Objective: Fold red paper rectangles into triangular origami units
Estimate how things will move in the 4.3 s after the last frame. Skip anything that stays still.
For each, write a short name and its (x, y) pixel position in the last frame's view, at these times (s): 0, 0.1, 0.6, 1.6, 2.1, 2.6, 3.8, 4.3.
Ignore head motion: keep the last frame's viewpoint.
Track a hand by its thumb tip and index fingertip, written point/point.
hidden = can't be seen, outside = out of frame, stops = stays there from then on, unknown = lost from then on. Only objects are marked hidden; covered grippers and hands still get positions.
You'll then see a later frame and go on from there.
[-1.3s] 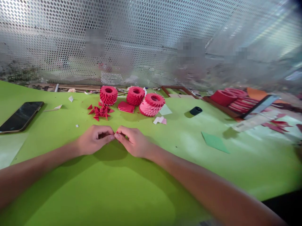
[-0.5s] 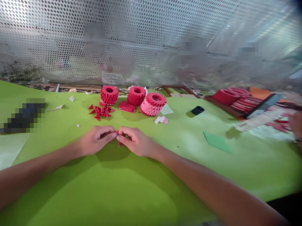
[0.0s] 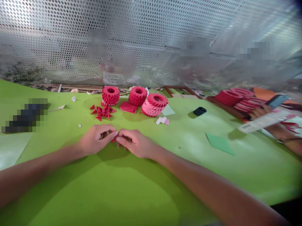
folded red paper triangle: (115, 139) (116, 137) (118, 131) (104, 115) hidden hidden hidden hidden
left hand: (116, 133)/(114, 140) (117, 132)/(115, 139) (117, 132)/(114, 139) (104, 112)/(109, 120) (115, 130)/(114, 135) (115, 130)/(115, 136) (119, 160)/(126, 161) (126, 179)/(139, 173)
right hand: (116, 140)/(117, 145) (117, 137)/(119, 143) (119, 133)/(120, 138) (123, 126)/(123, 132) (127, 119)/(125, 116) (127, 110)/(127, 108) (118, 133)/(118, 136) (127, 147)/(128, 147)

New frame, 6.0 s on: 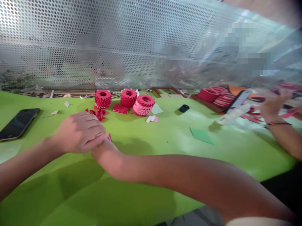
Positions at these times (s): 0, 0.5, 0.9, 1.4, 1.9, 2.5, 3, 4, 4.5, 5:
red paper piece: hidden hidden hidden (119, 138) (115, 135) (113, 131) (113, 130) stops
left hand: (108, 140)/(110, 139) (114, 148)/(122, 140) (99, 117)/(95, 120) (109, 145)/(115, 134) (111, 133)/(112, 134) (110, 130)/(112, 129) (110, 129)/(112, 129) (114, 134)/(112, 125) (111, 132)/(109, 121) (112, 131)/(109, 137)

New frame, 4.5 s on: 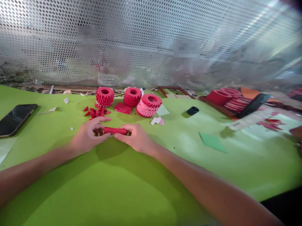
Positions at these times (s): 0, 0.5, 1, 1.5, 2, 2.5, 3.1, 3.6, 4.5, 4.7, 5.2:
red paper piece: (115, 131) (116, 130) (110, 120) (116, 140) (111, 140) (113, 135) (113, 134) (113, 133) (111, 130) (113, 131) (114, 134)
left hand: (111, 133)/(110, 121) (113, 133)/(109, 138) (108, 125)/(104, 133) (111, 131)/(107, 140) (112, 135)/(112, 138) (111, 135)/(114, 134) (111, 135)/(114, 135) (110, 133)/(114, 133) (107, 132)/(110, 131) (109, 133)/(113, 132) (111, 132)/(112, 131)
right hand: (114, 135)/(117, 138) (114, 135)/(117, 138) (122, 129)/(121, 128) (118, 139)/(114, 139) (113, 144)/(111, 143) (114, 138)/(115, 132) (116, 135)/(115, 136) (116, 135)/(116, 134) (116, 137)/(111, 128) (114, 135)/(112, 130) (115, 133)/(115, 134)

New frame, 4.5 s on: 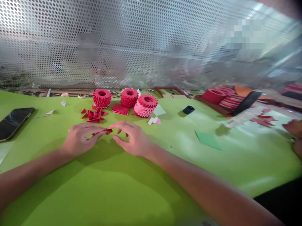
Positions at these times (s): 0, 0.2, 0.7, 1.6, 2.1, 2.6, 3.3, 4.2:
red paper piece: (108, 131) (110, 132) (112, 135) (111, 133) (112, 136) (111, 133) (109, 140) (110, 140)
left hand: (104, 133)/(107, 132) (106, 134)/(110, 133) (108, 133)/(109, 132) (108, 133)/(110, 134) (108, 137)/(111, 137) (107, 132)/(106, 135) (109, 136)/(110, 139) (107, 138)/(111, 137)
right hand: (113, 137)/(108, 129) (111, 136)/(109, 131) (112, 134)/(112, 135) (113, 131)/(112, 133) (112, 133)/(111, 134) (117, 131)/(112, 131) (112, 138)/(111, 139) (112, 138)/(111, 139)

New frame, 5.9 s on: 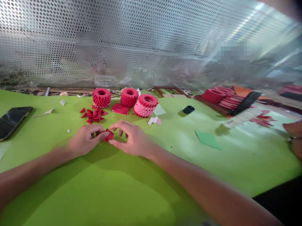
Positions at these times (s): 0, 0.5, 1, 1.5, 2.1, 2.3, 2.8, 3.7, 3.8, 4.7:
red paper piece: (109, 135) (110, 135) (114, 137) (114, 138) (114, 136) (115, 137) (115, 137) (117, 136) (114, 137) (112, 143)
left hand: (109, 133)/(105, 139) (110, 140)/(105, 143) (107, 144)/(114, 143) (106, 145)/(113, 144) (108, 146)/(116, 141) (109, 147)/(115, 142) (109, 148)/(116, 142) (109, 146)/(116, 143) (109, 146)/(116, 143) (113, 142)/(110, 149)
right hand: (110, 140)/(109, 130) (114, 133)/(112, 133) (121, 141)/(118, 142) (116, 137)/(117, 136) (116, 135)/(118, 134) (117, 133)/(118, 134) (117, 134)/(118, 134) (122, 130)/(118, 125) (119, 133)/(116, 128) (111, 134)/(111, 135)

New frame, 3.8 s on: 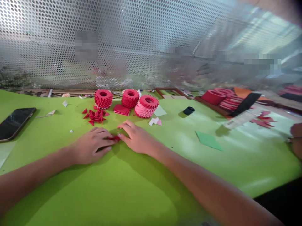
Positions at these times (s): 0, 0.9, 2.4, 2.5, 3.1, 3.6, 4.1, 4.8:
red paper piece: (116, 138) (114, 144) (111, 143) (110, 143) (112, 144) (111, 143) (109, 133) (110, 131)
left hand: (111, 147)/(118, 143) (115, 142)/(112, 150) (112, 136)/(107, 145) (111, 136)/(106, 146) (112, 137)/(111, 144) (112, 136)/(111, 143) (107, 128)/(107, 134) (110, 131)/(109, 135)
right hand: (121, 133)/(118, 128) (113, 134)/(113, 135) (111, 139)/(114, 145) (111, 139)/(114, 145) (112, 139)/(115, 145) (112, 139)/(114, 143) (116, 134)/(116, 136) (115, 138)/(113, 139)

